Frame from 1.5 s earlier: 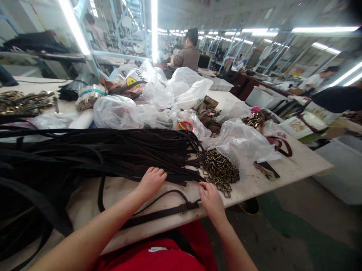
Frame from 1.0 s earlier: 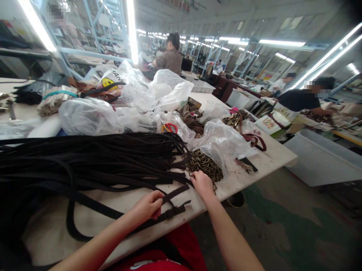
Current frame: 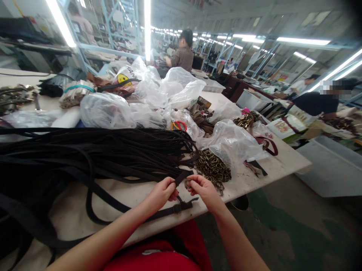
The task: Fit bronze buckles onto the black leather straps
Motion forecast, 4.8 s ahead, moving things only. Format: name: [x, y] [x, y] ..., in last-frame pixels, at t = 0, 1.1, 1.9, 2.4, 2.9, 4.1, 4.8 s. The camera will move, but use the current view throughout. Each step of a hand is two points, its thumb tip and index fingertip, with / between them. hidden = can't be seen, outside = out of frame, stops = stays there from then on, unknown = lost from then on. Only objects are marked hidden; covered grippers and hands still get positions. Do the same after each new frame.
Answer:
black leather strap: [110, 200] [109, 201] [105, 204] [178, 184] [178, 197] [111, 188] [111, 190]
bronze buckle: [188, 183] [180, 191] [189, 186] [190, 184] [182, 196] [171, 191] [175, 198]
left hand: [177, 184]/[177, 187] [180, 193]/[177, 196] [182, 192]/[178, 201] [179, 189]/[176, 191] [182, 200]/[179, 205] [169, 192]/[168, 191] [173, 204]/[173, 199]
right hand: [191, 181]/[188, 179] [180, 193]/[180, 188] [190, 184]/[189, 181] [194, 181]/[191, 180] [184, 196]/[180, 194] [173, 192]/[175, 195] [178, 198]/[181, 195]

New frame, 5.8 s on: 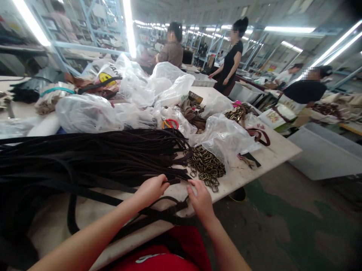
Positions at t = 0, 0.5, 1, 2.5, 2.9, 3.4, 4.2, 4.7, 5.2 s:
black leather strap: [173, 181] [121, 186] [111, 187] [102, 193] [102, 196] [103, 198] [98, 204] [94, 202] [94, 202]
bronze buckle: hidden hidden [185, 174] [168, 191] [178, 184] [177, 186] [166, 194] [158, 195] [157, 193]
left hand: [167, 184]/[167, 186] [171, 182]/[170, 185] [167, 177]/[167, 180] [167, 194]/[165, 195] [166, 188]/[166, 190] [168, 192]/[167, 195] [164, 196]/[164, 196] [156, 189]/[155, 193] [153, 192]/[154, 193]
right hand: [190, 187]/[188, 182] [194, 173]/[194, 176] [186, 176]/[186, 178] [166, 194]/[166, 188] [180, 185]/[182, 180] [178, 186]/[179, 182] [165, 195]/[168, 193] [158, 196]/[159, 192] [157, 195]/[159, 193]

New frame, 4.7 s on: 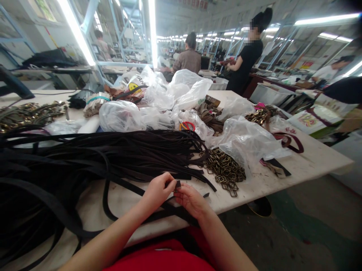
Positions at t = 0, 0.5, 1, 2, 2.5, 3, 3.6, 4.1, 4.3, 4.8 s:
black leather strap: [126, 184] [125, 185] [126, 187] [126, 187] [156, 213] [141, 206] [139, 206] [172, 197] [172, 197] hidden
bronze buckle: [176, 188] [175, 186] [174, 186] [190, 197] [186, 205] [193, 205] [195, 205] [189, 206] stops
black leather strap: hidden hidden hidden hidden hidden hidden hidden [170, 177] [174, 177] [141, 186]
left hand: [174, 182]/[174, 186] [171, 185]/[172, 186] [171, 186]/[172, 187] [173, 201]/[173, 193] [141, 204]/[139, 205] [189, 211]/[186, 210] [188, 217]/[184, 213] [162, 182]/[162, 183] [169, 177]/[168, 179] [187, 188]/[184, 195]
right hand: [177, 188]/[177, 186] [176, 188]/[177, 187] [175, 188]/[178, 188] [198, 195]/[200, 190] [196, 200]/[193, 197] [199, 206]/[199, 202] [198, 210]/[199, 205] [208, 191]/[205, 188] [228, 184]/[226, 181] [224, 180]/[222, 182]

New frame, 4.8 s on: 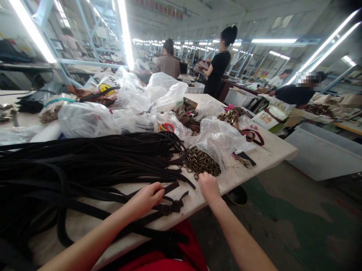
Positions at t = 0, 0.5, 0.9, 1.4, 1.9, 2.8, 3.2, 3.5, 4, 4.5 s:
black leather strap: [110, 196] [85, 212] [85, 212] [85, 212] [85, 212] [88, 214] [90, 213] [91, 213] [91, 216] [87, 212]
bronze buckle: [197, 176] [163, 191] [162, 192] [161, 194] [169, 186] [164, 196] [163, 200] [155, 194] [159, 195] [164, 201]
left hand: [163, 191]/[161, 198] [160, 184]/[157, 194] [160, 190]/[156, 198] [160, 190]/[156, 199] [157, 192]/[158, 197] [161, 197]/[164, 199] [159, 203]/[158, 206] [151, 196]/[151, 197] [158, 204]/[158, 196] [149, 200]/[148, 193]
right hand: [201, 178]/[199, 180] [166, 191]/[168, 194] [166, 192]/[165, 194] [161, 192]/[162, 190] [173, 185]/[170, 182] [162, 193]/[165, 195] [159, 196]/[165, 197] [155, 194]/[158, 196] [159, 197]/[161, 192] [177, 196]/[177, 191]

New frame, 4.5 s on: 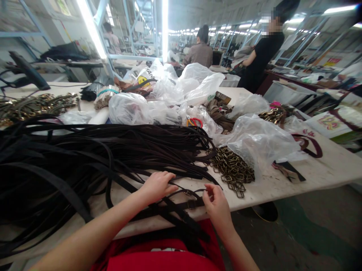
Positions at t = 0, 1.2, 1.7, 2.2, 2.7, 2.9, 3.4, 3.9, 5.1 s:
black leather strap: hidden [158, 184] [154, 184] [141, 179] [143, 180] [145, 179] [147, 179] [150, 177] [210, 188]
bronze buckle: hidden hidden [226, 176] [196, 181] [197, 183] [206, 178] [200, 185] [201, 190] [200, 187]
left hand: [176, 189]/[175, 182] [204, 192]/[200, 197] [198, 183]/[196, 186] [195, 178]/[190, 184] [195, 178]/[191, 184] [193, 175]/[190, 181] [199, 187]/[200, 185] [200, 188]/[203, 190] [184, 176]/[183, 171]
right hand: [205, 192]/[205, 188] [217, 183]/[214, 183] [231, 178]/[228, 178] [200, 181]/[198, 177] [198, 184]/[197, 180] [209, 178]/[208, 175] [203, 188]/[200, 186] [198, 183]/[196, 185] [214, 190]/[212, 187]

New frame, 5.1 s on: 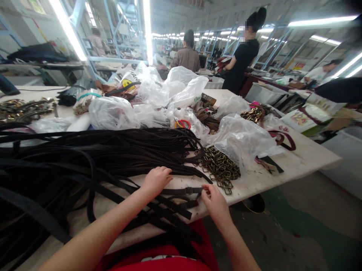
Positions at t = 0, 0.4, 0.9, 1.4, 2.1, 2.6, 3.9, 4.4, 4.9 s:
bronze buckle: hidden hidden hidden hidden [199, 170] [196, 173] [189, 185] [189, 180] [182, 184]
left hand: [173, 180]/[173, 174] [177, 182]/[185, 179] [187, 187]/[188, 189] [182, 181]/[182, 183] [181, 175]/[179, 179] [185, 178]/[182, 181] [187, 184]/[188, 185] [186, 183]/[187, 185] [179, 182]/[179, 183]
right hand: [203, 191]/[202, 188] [212, 181]/[209, 180] [208, 170]/[208, 172] [206, 170]/[205, 169] [202, 167]/[200, 171] [198, 172]/[199, 172] [194, 182]/[194, 183] [189, 179]/[188, 182] [183, 184]/[183, 186]

